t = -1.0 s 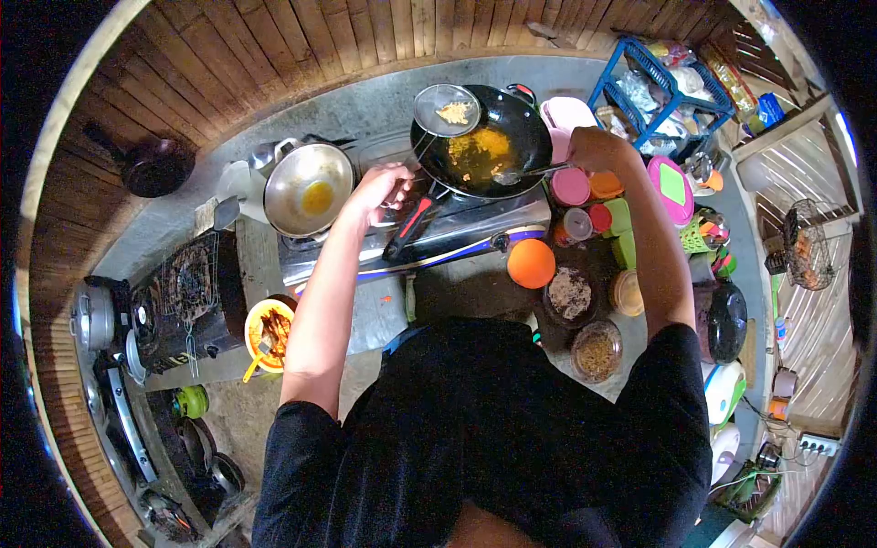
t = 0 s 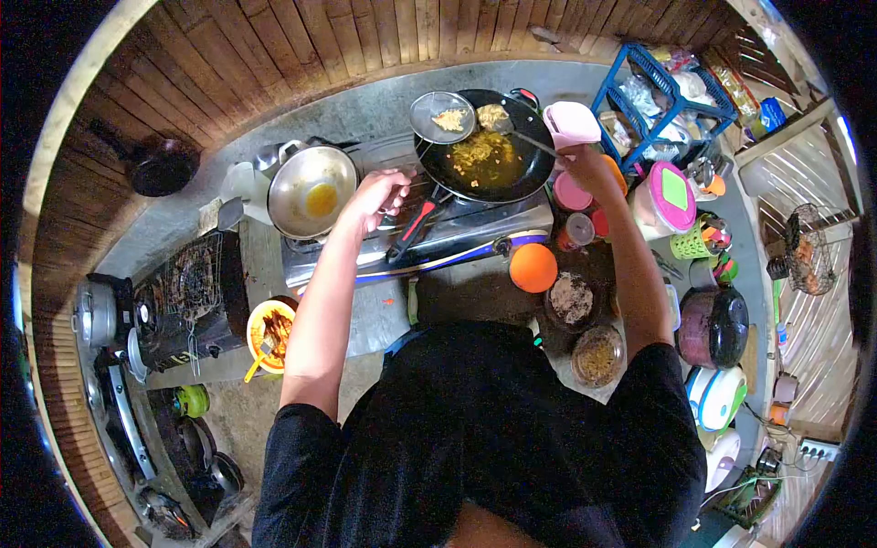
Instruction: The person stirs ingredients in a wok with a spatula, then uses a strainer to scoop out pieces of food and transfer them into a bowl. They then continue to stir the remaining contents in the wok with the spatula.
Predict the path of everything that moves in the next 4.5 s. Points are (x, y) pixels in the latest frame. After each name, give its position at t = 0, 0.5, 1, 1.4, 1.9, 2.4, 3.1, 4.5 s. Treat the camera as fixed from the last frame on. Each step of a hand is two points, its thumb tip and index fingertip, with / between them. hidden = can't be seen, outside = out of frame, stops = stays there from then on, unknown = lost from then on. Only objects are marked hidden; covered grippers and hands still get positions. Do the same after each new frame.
round metal mesh strainer: (441, 121) (459, 124) (449, 120) (448, 118) (446, 117) (439, 116) (458, 126) (444, 118)
metal spatula: (513, 132) (508, 109) (538, 153) (537, 173) (506, 160) (499, 138) (503, 108) (492, 163)
left hand: (406, 177)/(413, 174) (424, 178)/(422, 179) (415, 176)/(412, 177) (413, 175)/(413, 175) (412, 174)/(417, 172) (405, 174)/(412, 172) (424, 180)/(421, 179) (412, 175)/(415, 174)
right hand: (558, 152)/(559, 149) (568, 147)/(558, 131) (609, 150)/(604, 148) (588, 152)/(588, 145) (552, 170)/(550, 167) (539, 160)/(537, 155) (569, 142)/(559, 131) (539, 180)/(543, 177)

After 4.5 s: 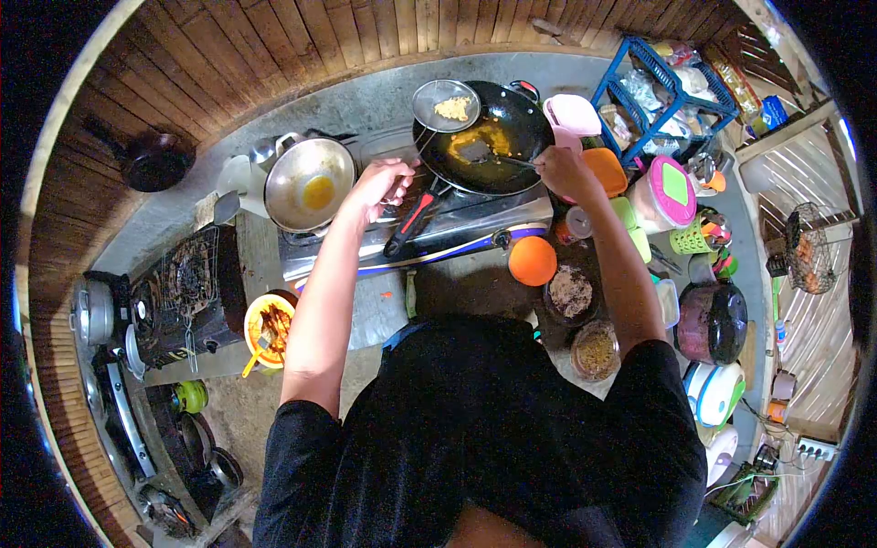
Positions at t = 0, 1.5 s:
metal spatula: (492, 155) (531, 118)
right hand: (540, 173)/(544, 170) (594, 135)/(590, 128)

